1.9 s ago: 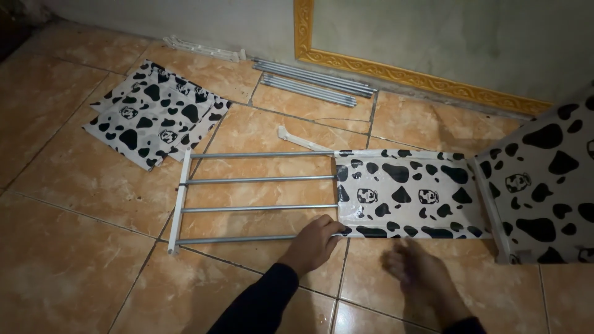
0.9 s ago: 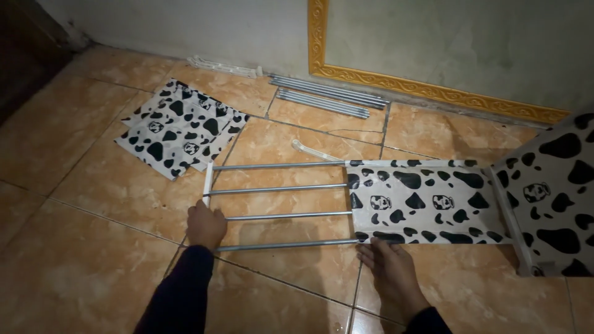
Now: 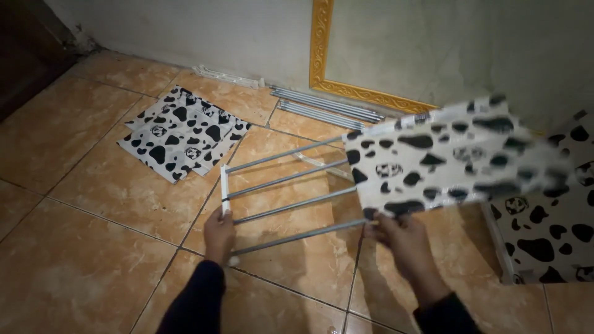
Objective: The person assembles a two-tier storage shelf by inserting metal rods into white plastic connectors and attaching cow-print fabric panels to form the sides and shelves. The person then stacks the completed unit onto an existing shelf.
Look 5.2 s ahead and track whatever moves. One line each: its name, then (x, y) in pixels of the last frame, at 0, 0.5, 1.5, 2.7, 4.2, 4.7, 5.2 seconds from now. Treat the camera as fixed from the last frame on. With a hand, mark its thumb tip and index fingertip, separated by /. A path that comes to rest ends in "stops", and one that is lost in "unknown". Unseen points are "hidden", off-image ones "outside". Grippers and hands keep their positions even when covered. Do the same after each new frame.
cow-print fabric sleeve panel: (441, 160) outside (406, 75) (382, 150) (354, 158) (360, 149) (351, 164)
four-rod metal frame with white end connector: (292, 193) (355, 127) (378, 169) (387, 153) (361, 154) (371, 138) (359, 160)
white plastic connector bar: (326, 167) (326, 167) (326, 167) hidden hidden (408, 188) (463, 22)
left hand: (229, 212)/(228, 207) (319, 191)/(312, 185) (327, 144)/(321, 138) (327, 131)/(320, 119) (291, 101)/(286, 94) (298, 82)/(299, 77) (287, 98)/(288, 81)
right hand: (383, 216)/(378, 213) (458, 83)/(453, 80) (428, 167)/(425, 159) (435, 151)/(432, 147) (395, 162)/(393, 159) (393, 166)/(394, 158) (486, 81)/(470, 72)

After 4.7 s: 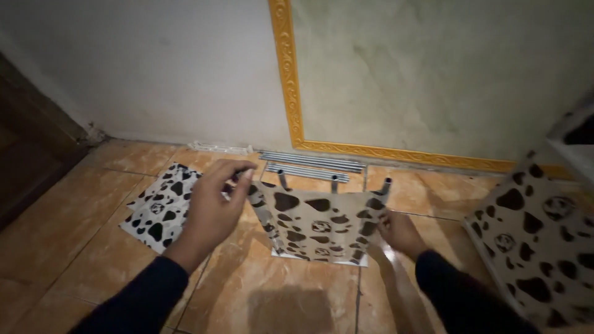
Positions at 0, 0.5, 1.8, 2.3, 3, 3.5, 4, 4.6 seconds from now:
cow-print fabric sleeve panel: (319, 227) (319, 238) (337, 247) (328, 250) (324, 247) (323, 250) (323, 252) (318, 254)
four-rod metal frame with white end connector: (319, 223) (319, 233) (336, 242) (327, 247) (324, 245) (322, 247) (323, 249) (318, 252)
white plastic connector bar: (388, 251) (344, 135) (423, 148) (366, 167) (358, 172) (355, 181) (345, 182) (354, 175)
left hand: (253, 172)/(256, 165) (249, 183)/(251, 165) (287, 191)/(286, 178) (282, 191)/(282, 180) (279, 186)/(280, 188) (279, 185)/(280, 181) (280, 185)/(282, 182) (275, 191)/(267, 155)
right hand: (378, 222)/(378, 214) (427, 155)/(414, 144) (332, 144)/(305, 122) (284, 173)/(269, 163) (279, 185)/(265, 171) (295, 177)/(282, 164) (279, 181)/(269, 168) (283, 186)/(278, 164)

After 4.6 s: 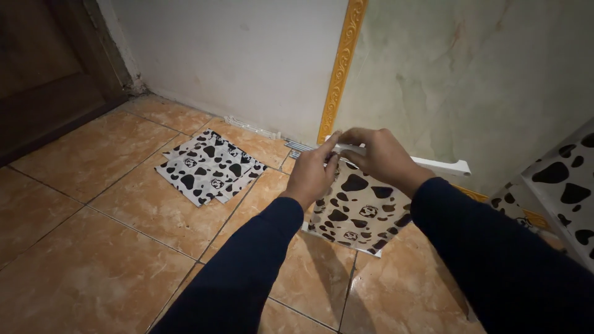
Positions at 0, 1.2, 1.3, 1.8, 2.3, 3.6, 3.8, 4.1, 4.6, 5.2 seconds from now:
cow-print fabric sleeve panel: (360, 211) (373, 212) (372, 214) (363, 211) (365, 213) (360, 211) (372, 184) (384, 178) (365, 196) (396, 208)
four-rod metal frame with white end connector: (360, 209) (373, 209) (373, 211) (363, 208) (365, 210) (360, 211) (372, 184) (384, 178) (365, 196) (393, 207)
white plastic connector bar: (404, 158) (396, 162) (398, 161) (396, 159) (398, 162) (396, 142) (404, 144) (408, 153) (405, 133) (449, 148)
left hand: (338, 157)/(339, 129) (339, 159)/(341, 142) (340, 159)/(341, 143) (336, 159)/(338, 142) (339, 158)/(340, 143) (365, 181)/(364, 156) (380, 197)/(366, 148) (398, 202)/(376, 158) (404, 199)/(385, 162) (371, 146)/(350, 120)
right hand: (346, 155)/(344, 138) (446, 185)/(455, 164) (445, 183)/(461, 160) (362, 178)/(369, 167) (369, 166)/(365, 165) (374, 150)/(369, 158) (393, 154)/(383, 160) (382, 184)/(399, 182) (384, 187)/(407, 180) (452, 206)/(457, 202)

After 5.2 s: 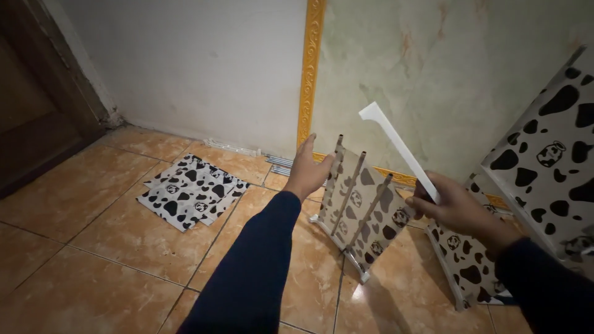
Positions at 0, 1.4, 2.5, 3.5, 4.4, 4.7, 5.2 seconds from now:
cow-print fabric sleeve panel: (362, 209) (352, 216) (355, 217) (349, 218) stops
four-rod metal frame with white end connector: (359, 209) (350, 216) (353, 217) (347, 218) stops
white plastic connector bar: (401, 148) (362, 149) (379, 161) (369, 165) (379, 167) stops
left hand: (334, 153)/(313, 132) (322, 165)/(320, 158) (324, 165)/(320, 159) (324, 163)/(325, 147) (321, 167)/(323, 153) stops
right hand: (410, 201)/(414, 196) (361, 147)/(363, 152) (379, 158)/(379, 159) (371, 168)/(365, 160) (345, 179)/(351, 175) stops

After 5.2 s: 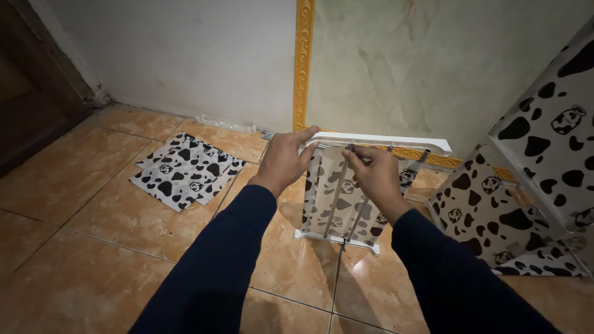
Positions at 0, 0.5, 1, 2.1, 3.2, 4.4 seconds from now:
left hand: (318, 143)/(318, 127) (317, 144)/(319, 129) (315, 143)/(321, 130) (343, 150)/(351, 134) (362, 143)/(345, 149) (350, 158)/(340, 151)
right hand: (346, 152)/(348, 151) (386, 154)/(383, 153) (391, 153)/(383, 155) (428, 161)/(422, 155) (428, 161)/(421, 151) (437, 151)/(423, 154)

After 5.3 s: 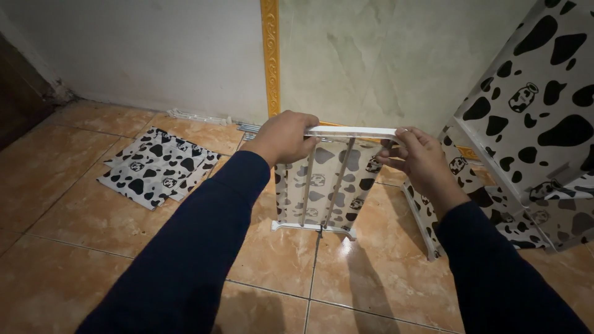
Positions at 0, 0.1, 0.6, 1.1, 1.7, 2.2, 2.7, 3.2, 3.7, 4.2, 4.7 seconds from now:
white plastic connector bar: (339, 131) (339, 131) (337, 132) (337, 132) (338, 132) (339, 133) (337, 133) (337, 132) (337, 132) (328, 125) (322, 126)
left hand: (315, 140)/(314, 129) (316, 140)/(313, 129) (310, 141)/(310, 133) (314, 141)/(310, 130) (315, 141)/(315, 134) (317, 139)/(315, 134) (318, 139)/(311, 135) (319, 139)/(312, 136) (319, 139)/(312, 134) (382, 128)/(379, 126) (367, 129)/(391, 118)
right hand: (399, 129)/(388, 134) (398, 130)/(388, 135) (398, 129)/(389, 135) (395, 132)/(385, 135) (401, 130)/(389, 137) (402, 131)/(390, 137) (400, 130)/(389, 136) (397, 129)/(387, 135) (398, 129)/(385, 135) (407, 137)/(389, 133) (376, 139)/(368, 144)

